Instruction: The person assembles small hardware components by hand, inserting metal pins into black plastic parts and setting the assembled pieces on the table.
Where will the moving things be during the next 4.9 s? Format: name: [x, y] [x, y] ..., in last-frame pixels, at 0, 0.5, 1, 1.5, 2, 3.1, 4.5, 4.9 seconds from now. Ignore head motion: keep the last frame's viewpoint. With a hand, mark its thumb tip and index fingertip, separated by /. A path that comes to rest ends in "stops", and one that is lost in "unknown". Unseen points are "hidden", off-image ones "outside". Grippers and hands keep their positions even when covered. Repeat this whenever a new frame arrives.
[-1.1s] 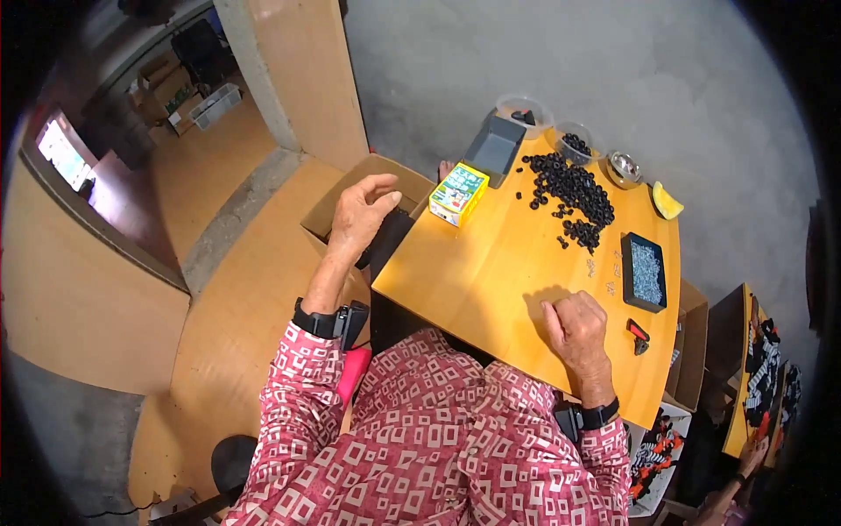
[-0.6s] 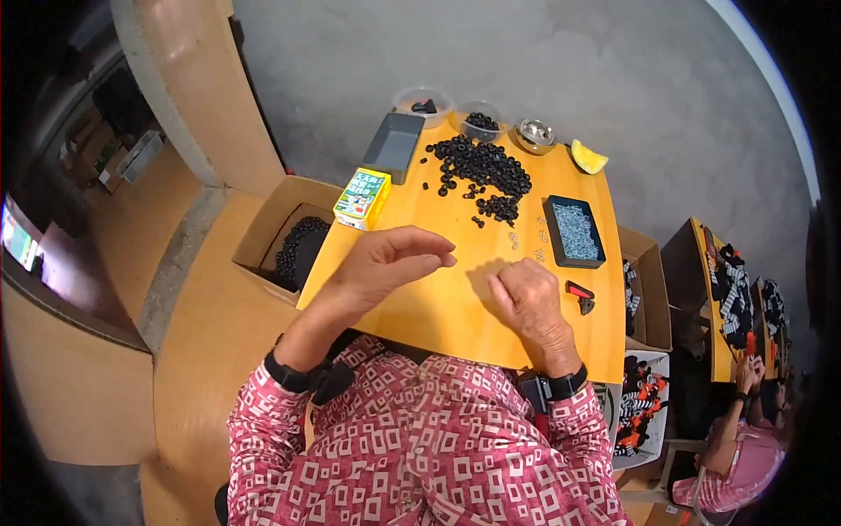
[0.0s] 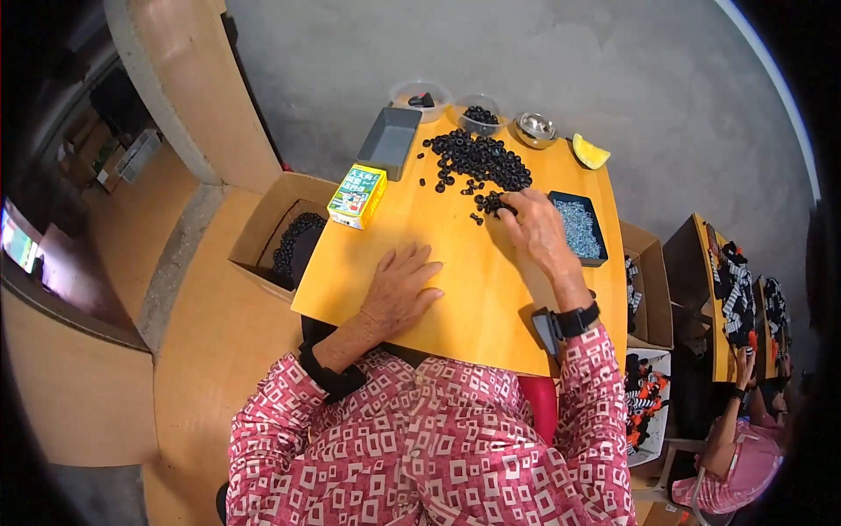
left hand: [436, 294]/[436, 264] [436, 294]/[437, 264] [434, 295]/[434, 263] [434, 295]/[435, 262] [439, 297]/[440, 264] [428, 264]/[436, 258] [439, 271]/[448, 269] [439, 271]/[450, 272]
right hand: [507, 211]/[508, 202] [480, 221]/[480, 217] [495, 212]/[493, 205] [529, 210]/[529, 206] [444, 194]/[443, 192] [441, 281]/[433, 254] [455, 286]/[456, 267] [457, 288]/[453, 267]

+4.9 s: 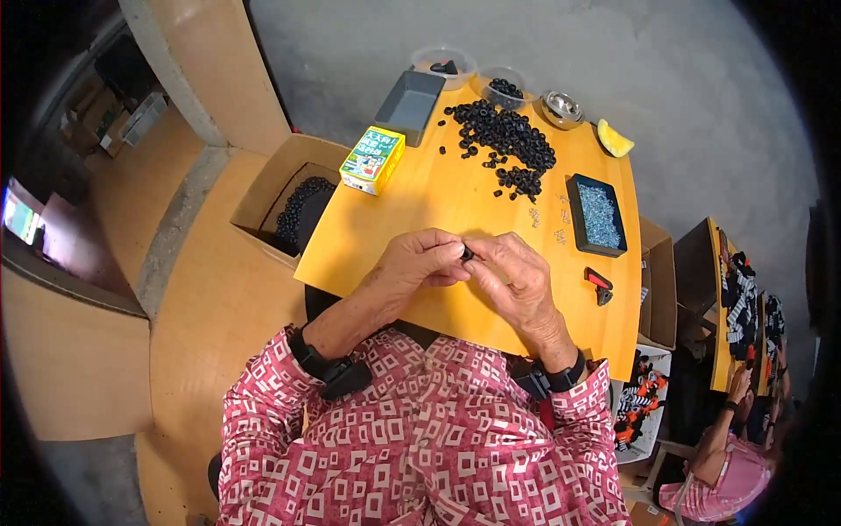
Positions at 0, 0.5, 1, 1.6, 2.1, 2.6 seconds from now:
right hand: [474, 267]/[472, 244] [476, 261]/[474, 249] [471, 262]/[467, 248] [465, 271]/[468, 256] [470, 269]/[476, 252] [489, 258]/[488, 243]

